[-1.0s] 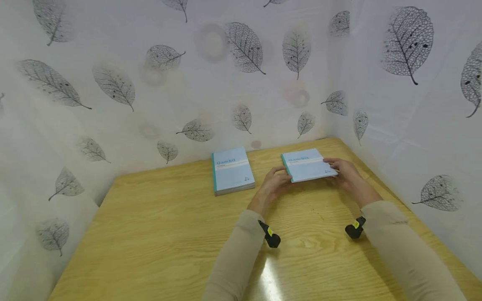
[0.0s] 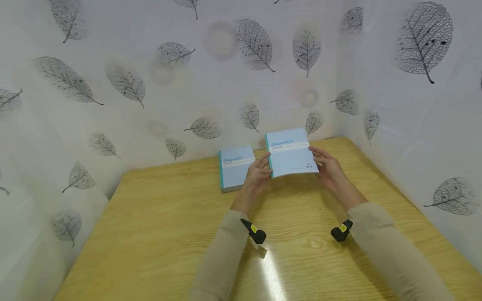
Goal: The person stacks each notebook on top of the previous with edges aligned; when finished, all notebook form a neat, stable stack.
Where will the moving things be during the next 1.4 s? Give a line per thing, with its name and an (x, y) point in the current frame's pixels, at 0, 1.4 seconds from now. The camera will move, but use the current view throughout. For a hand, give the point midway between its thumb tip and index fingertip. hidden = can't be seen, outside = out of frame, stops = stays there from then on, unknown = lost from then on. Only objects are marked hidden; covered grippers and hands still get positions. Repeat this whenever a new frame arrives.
light blue notebook with teal spine: (291, 152) (242, 165)
left hand: (271, 162) (222, 173)
right hand: (310, 151) (263, 166)

